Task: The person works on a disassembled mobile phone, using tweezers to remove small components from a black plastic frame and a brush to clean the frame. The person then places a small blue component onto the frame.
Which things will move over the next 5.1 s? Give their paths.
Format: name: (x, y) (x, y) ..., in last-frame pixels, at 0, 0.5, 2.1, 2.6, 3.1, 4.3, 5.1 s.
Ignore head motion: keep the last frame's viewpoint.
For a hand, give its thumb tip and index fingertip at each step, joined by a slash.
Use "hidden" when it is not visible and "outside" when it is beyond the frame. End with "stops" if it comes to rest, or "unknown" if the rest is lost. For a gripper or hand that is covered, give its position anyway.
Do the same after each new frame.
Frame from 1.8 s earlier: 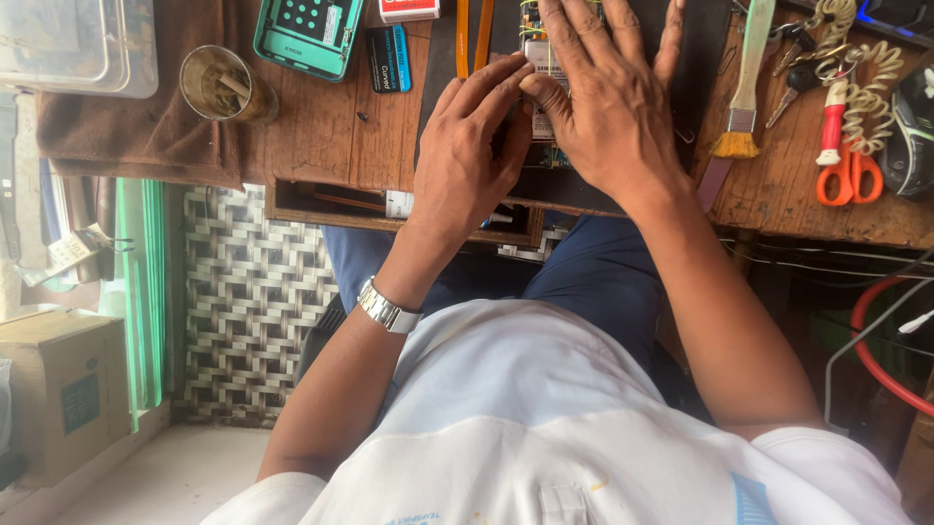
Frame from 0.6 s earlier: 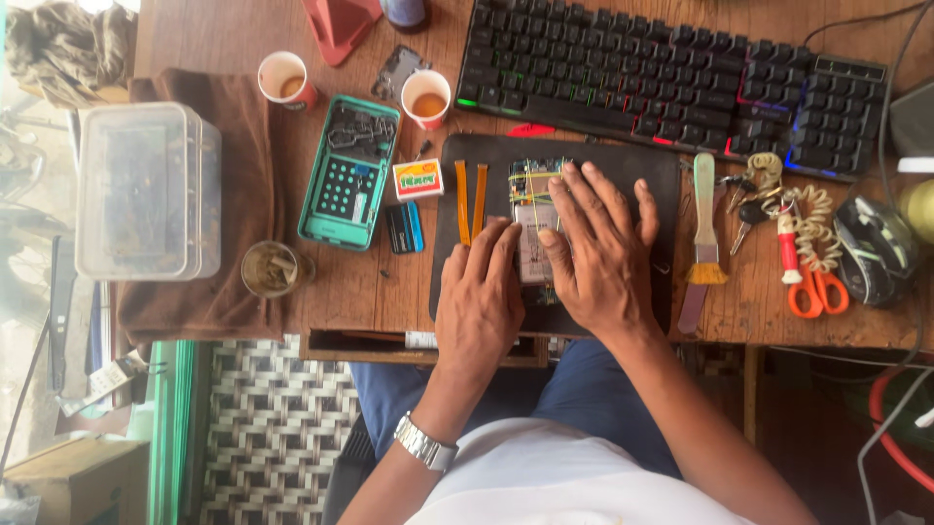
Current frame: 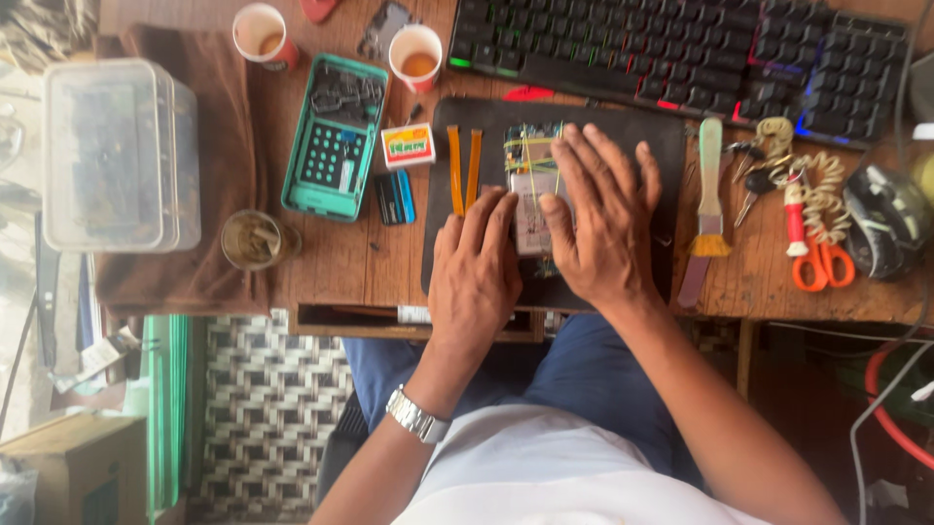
small black plastic frame: (346, 96) (346, 96) (346, 96) (353, 113) (366, 145) (586, 271) (583, 255)
right hand: (549, 195)/(558, 142) (546, 190)/(556, 143) (583, 221)/(586, 190) (584, 219)/(586, 192) (585, 218)/(586, 192) (566, 248)/(586, 203) (572, 240)/(596, 202)

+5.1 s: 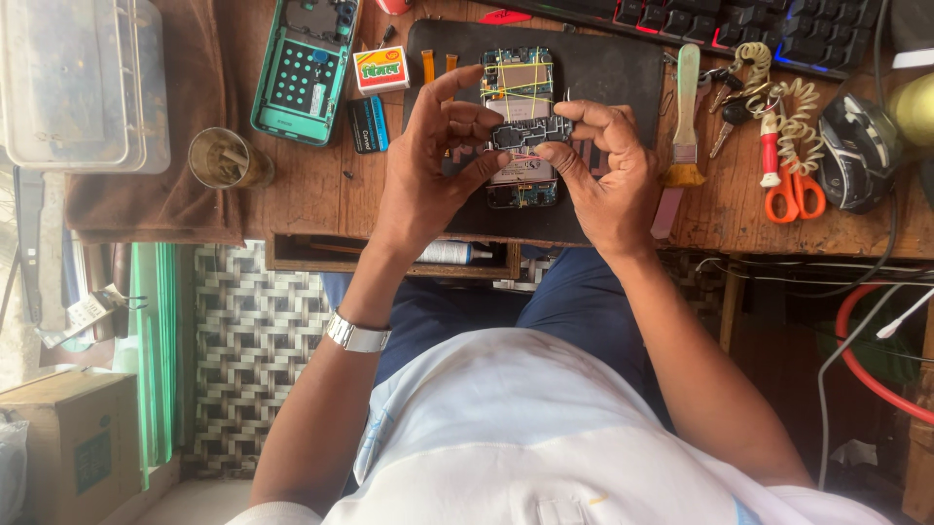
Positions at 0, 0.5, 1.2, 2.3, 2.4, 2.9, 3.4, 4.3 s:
opened phone wrapped in rubber bands: (518, 114) (518, 114) (518, 114) (518, 114) (518, 114) (509, 116) (437, 92) (261, 41)
small black plastic frame: (531, 133) (524, 134) (511, 142) (574, 198) stops
left hand: (510, 159)/(476, 73) (507, 159)/(478, 80) (496, 165)/(462, 84) (457, 168)/(444, 123) (466, 173)/(450, 127) (504, 160)/(472, 128) (406, 138)/(388, 96) (223, 54)/(210, 20)
right hand: (536, 151)/(561, 109) (534, 150)/(558, 110) (527, 156)/(548, 120) (602, 189)/(609, 158) (569, 192)/(571, 163) (542, 196)/(550, 160) (530, 194)/(539, 157) (596, 191)/(609, 153)

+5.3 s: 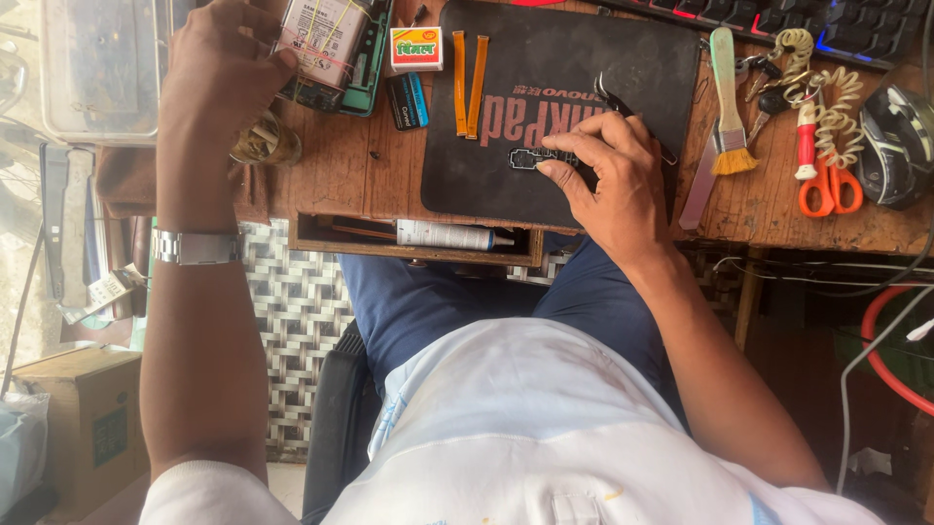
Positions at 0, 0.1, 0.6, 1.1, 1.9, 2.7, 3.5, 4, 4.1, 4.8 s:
opened phone wrapped in rubber bands: (327, 32) (324, 32) (320, 85) stops
black curved-tip tweezers: (620, 109) (620, 109) (631, 121) (653, 120) (640, 152) (619, 128) (617, 111) stops
left hand: (295, 48)/(272, 23) (299, 48)/(273, 22) (304, 38)/outside (539, 178)/(535, 136) (541, 179)/(525, 158) (542, 180)/(526, 160) (542, 178)/(530, 155) stops
right hand: (539, 170)/(547, 142) (536, 171)/(546, 143) (620, 141)/(633, 104) (646, 125)/(653, 117) (605, 145)/(618, 142) (586, 138)/(596, 117) (584, 133)/(596, 127) stops

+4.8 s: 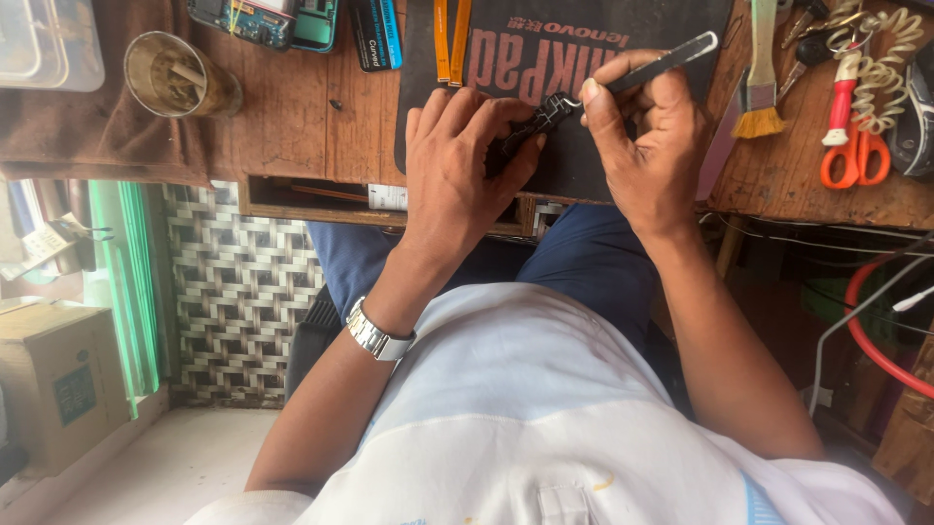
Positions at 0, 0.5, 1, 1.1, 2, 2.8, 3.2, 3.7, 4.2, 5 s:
left hand: (538, 140)/(524, 113) (538, 138)/(526, 111) (540, 138)/(526, 111) (540, 138)/(526, 111) (538, 138)/(527, 111) (526, 125)/(530, 89) (527, 126)/(528, 91) (525, 125)/(529, 89) (526, 124)/(531, 88) (515, 138)/(491, 37)

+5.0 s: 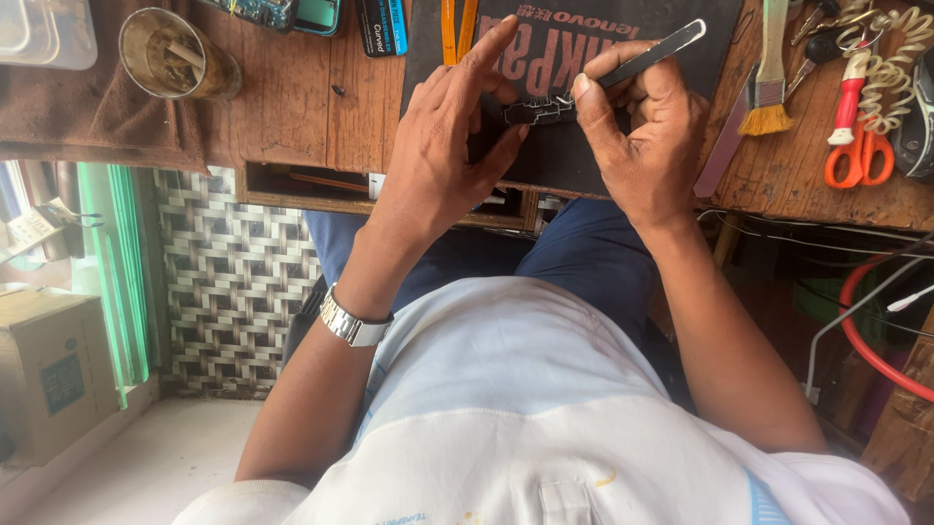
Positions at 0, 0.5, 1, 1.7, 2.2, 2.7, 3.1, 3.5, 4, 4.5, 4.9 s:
black curved-tip tweezers: (638, 64) (630, 64) (629, 64) (655, 60) (656, 119) (763, 86) (682, 60) (636, 54) stops
brush with pale green handle: (771, 60) (771, 60) (771, 60) (771, 60) (771, 60) (771, 60) (771, 60) (758, 69) (703, 86) (625, 87) (604, 108)
left hand: (520, 132)/(500, 29) (520, 131)/(500, 27) (520, 131)/(501, 28) (518, 128)/(493, 17) (519, 128)/(478, 30) (535, 159)/(535, 45) (525, 149)/(562, 68) (520, 110)/(531, 48) (514, 86)/(528, 55) stops
right hand: (581, 77)/(594, 78) (580, 77)/(592, 76) (581, 77)/(592, 78) (603, 70)/(615, 61) (590, 119)/(601, 105) (685, 92)/(705, 55) (659, 71)/(684, 40) (754, 61)/(766, 54) (672, 87)/(673, 89) (600, 91)/(604, 86) (577, 109)/(572, 110)

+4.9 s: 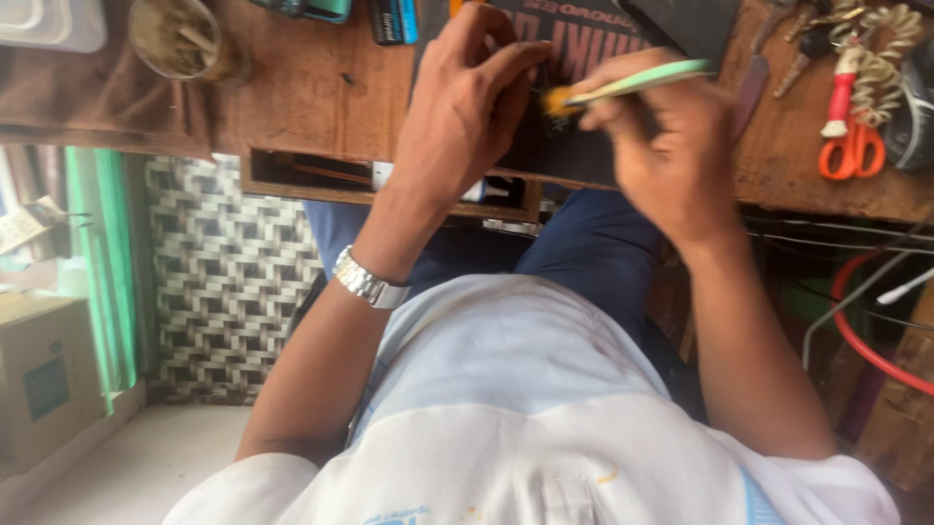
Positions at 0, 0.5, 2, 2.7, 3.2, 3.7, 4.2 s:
small black plastic frame: (549, 96) (545, 93) (560, 107) (558, 93) (433, 1) outside hidden
brush with pale green handle: (628, 83) (618, 85) (609, 81) (799, 66) (764, 66) (775, 43) (775, 43)
left hand: (523, 74)/(546, 44) (527, 74)/(549, 45) (533, 77)/(546, 49) (528, 80)/(531, 57) outside outside outside
right hand: (590, 96)/(586, 97) (589, 98)/(577, 99) (594, 88)/(587, 92) (811, 87)/(808, 74) (786, 76)/(793, 66) (729, 84)/(743, 75) (715, 86)/(727, 77)

